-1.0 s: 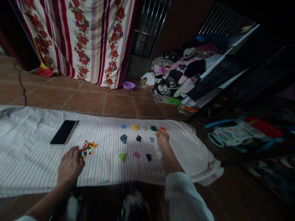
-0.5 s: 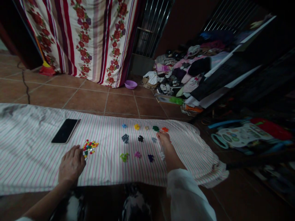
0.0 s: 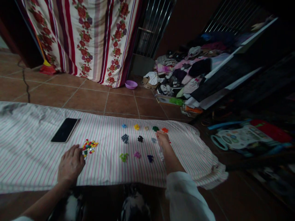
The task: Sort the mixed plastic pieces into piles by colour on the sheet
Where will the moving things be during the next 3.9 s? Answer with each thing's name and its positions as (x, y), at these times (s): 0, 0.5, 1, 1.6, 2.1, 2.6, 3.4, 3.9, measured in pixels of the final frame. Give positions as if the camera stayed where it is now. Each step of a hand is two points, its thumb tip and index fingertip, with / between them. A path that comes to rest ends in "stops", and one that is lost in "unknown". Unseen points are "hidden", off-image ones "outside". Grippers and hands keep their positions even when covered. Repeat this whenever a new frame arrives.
right hand: (156, 132)/(158, 132) (152, 129)/(153, 129) (102, 145)/(97, 142) (89, 146)/(87, 139) (93, 152)/(87, 147) (95, 150)/(87, 149) (86, 147)/(81, 146) (95, 149)/(88, 145)

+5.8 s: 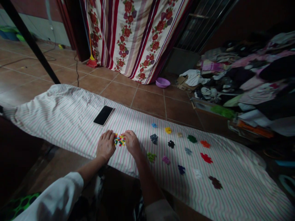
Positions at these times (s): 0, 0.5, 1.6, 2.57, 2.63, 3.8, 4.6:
lime green plastic pieces: hidden hidden (128, 133) (148, 148) (150, 149) (159, 160) (154, 158)
right hand: (127, 137)/(121, 136) (124, 136)/(121, 135) (129, 134)/(129, 133) unknown

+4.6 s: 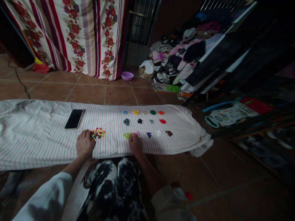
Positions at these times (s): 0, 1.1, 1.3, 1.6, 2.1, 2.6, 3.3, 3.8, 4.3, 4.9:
left hand: (91, 137)/(91, 132) (91, 136)/(92, 132) (91, 137)/(92, 132) (90, 136)/(91, 132) (93, 144)/(89, 136) (100, 142)/(91, 132) (98, 141)/(94, 129) (95, 139)/(94, 129) stops
right hand: (131, 139)/(129, 136) (126, 139)/(126, 132) (127, 139)/(127, 131) (129, 139)/(128, 132) (131, 141)/(129, 135) (111, 143)/(106, 141) (105, 138)/(101, 135) (104, 134)/(100, 132) (99, 134)/(96, 131) (99, 134)/(97, 131)

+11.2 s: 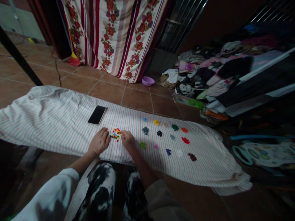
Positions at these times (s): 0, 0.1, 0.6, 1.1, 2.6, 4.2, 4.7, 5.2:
small red plastic pieces: hidden hidden (120, 132) (121, 133) (144, 132) hidden hidden hidden
right hand: (123, 135)/(120, 132) (123, 135)/(120, 132) (123, 135)/(120, 133) (122, 135)/(121, 134) (144, 136)/(144, 132) unknown

